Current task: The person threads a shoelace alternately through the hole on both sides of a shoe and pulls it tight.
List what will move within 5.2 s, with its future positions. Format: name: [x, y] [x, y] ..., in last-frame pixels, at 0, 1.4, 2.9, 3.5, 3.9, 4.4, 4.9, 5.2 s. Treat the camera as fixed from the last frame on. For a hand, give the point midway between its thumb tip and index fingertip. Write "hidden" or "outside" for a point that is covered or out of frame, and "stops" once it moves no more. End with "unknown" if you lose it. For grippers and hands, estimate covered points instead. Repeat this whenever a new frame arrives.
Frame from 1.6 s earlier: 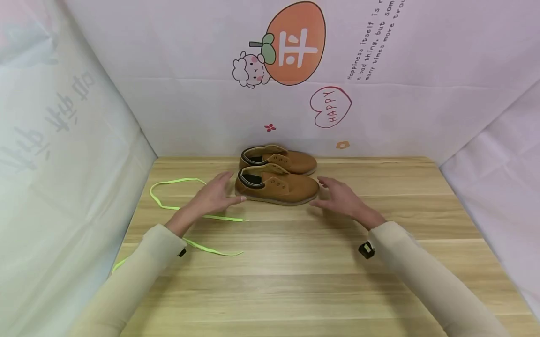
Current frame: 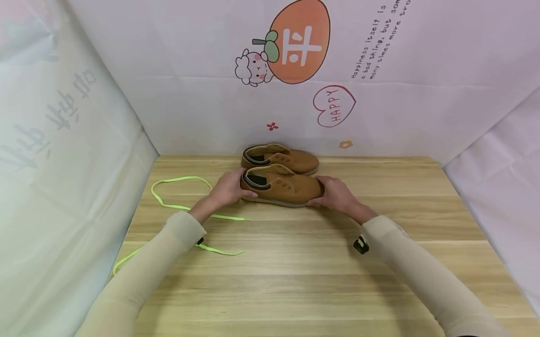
brown leather shoe: [282, 187] [298, 206] stops
neon green shoelace: [203, 247] [203, 247] [203, 247] [203, 247] [203, 247] [203, 247] [146, 246] [146, 250]
left hand: [260, 182] [273, 208] [277, 200] [286, 203] [295, 206] [298, 212] stops
right hand: [317, 191] [336, 207] [304, 235] [264, 261] [251, 261] [250, 255] [248, 255] [253, 259]

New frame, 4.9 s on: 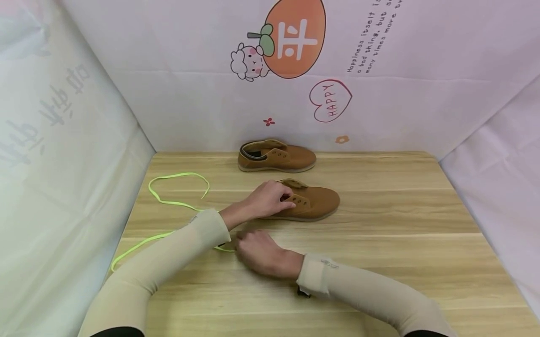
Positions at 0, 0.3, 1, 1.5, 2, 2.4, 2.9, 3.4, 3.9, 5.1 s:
neon green shoelace: [143, 242] [143, 246] [247, 238] [244, 237] [251, 231] [254, 228] [261, 232] [261, 233] [261, 233] [266, 234]
right hand: [246, 250] [250, 254] [282, 244] [313, 226] [332, 217] [336, 212] [328, 210] [319, 215] [314, 212] [313, 209]

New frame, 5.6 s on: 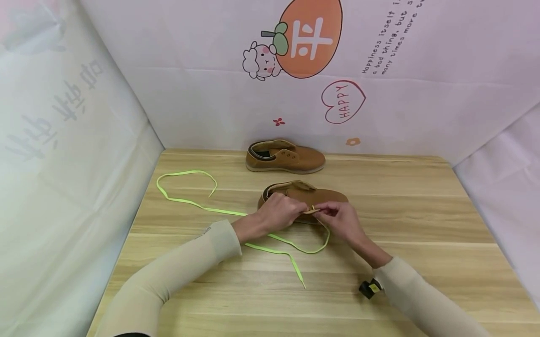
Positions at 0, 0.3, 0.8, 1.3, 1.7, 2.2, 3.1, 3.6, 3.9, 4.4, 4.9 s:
neon green shoelace: [273, 236] [274, 237] [275, 237] [275, 236] [276, 236] [274, 236] [284, 228] [290, 223] [273, 224] [266, 223] [265, 223]
left hand: [309, 212] [309, 211] [309, 212] [308, 213] [311, 212] [312, 212] [311, 212] [313, 210] [313, 199] [312, 183] [313, 184]
right hand: [319, 213] [321, 212] [318, 209] [318, 208] [320, 202] [326, 192] [332, 174] [337, 167] [335, 171] [333, 178] [327, 188]

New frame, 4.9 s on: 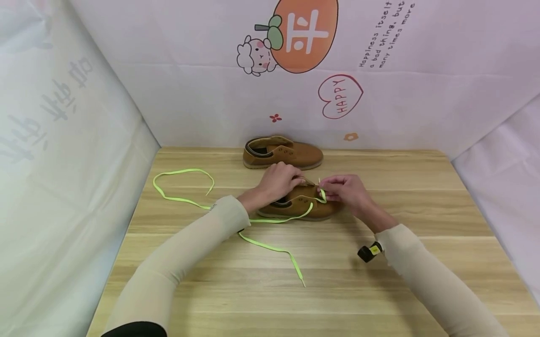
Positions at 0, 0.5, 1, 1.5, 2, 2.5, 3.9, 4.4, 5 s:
neon green shoelace: [263, 221] [263, 222] [263, 221] [263, 221] [263, 221] [264, 220] [271, 219] [288, 219] [308, 212]
right hand: [325, 185] [320, 189] [318, 188] [317, 186] [316, 183] [316, 183] [336, 158] [358, 143] [385, 135]

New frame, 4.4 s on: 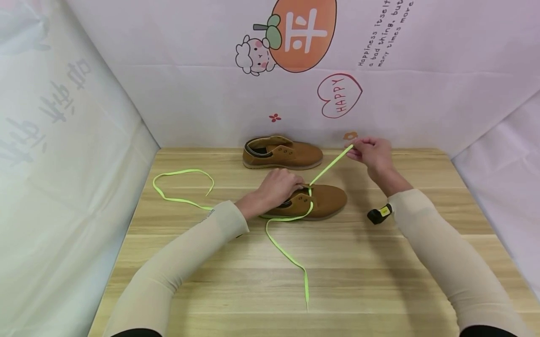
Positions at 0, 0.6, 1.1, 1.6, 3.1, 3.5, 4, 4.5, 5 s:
neon green shoelace: [289, 219] [308, 212] [313, 206] stops
left hand: [308, 187] [309, 187] [309, 187] [309, 187] [307, 182] [303, 185] [308, 199] stops
right hand: [358, 142] [385, 134] [404, 130] [422, 126] [407, 131] [385, 141] [370, 158] [354, 177] [333, 200]

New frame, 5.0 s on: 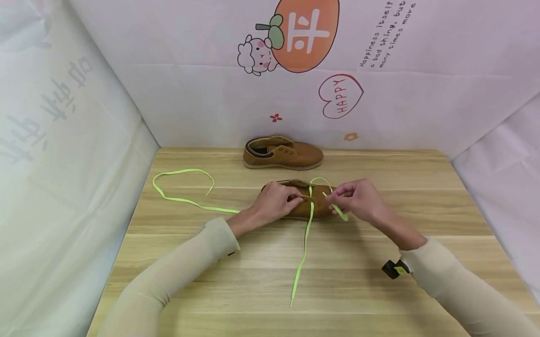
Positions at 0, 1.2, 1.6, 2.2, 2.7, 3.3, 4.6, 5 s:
neon green shoelace: [312, 205] [309, 221] [309, 221] [310, 217] [311, 214] stops
right hand: [333, 201] [315, 206] [313, 205] [312, 200] stops

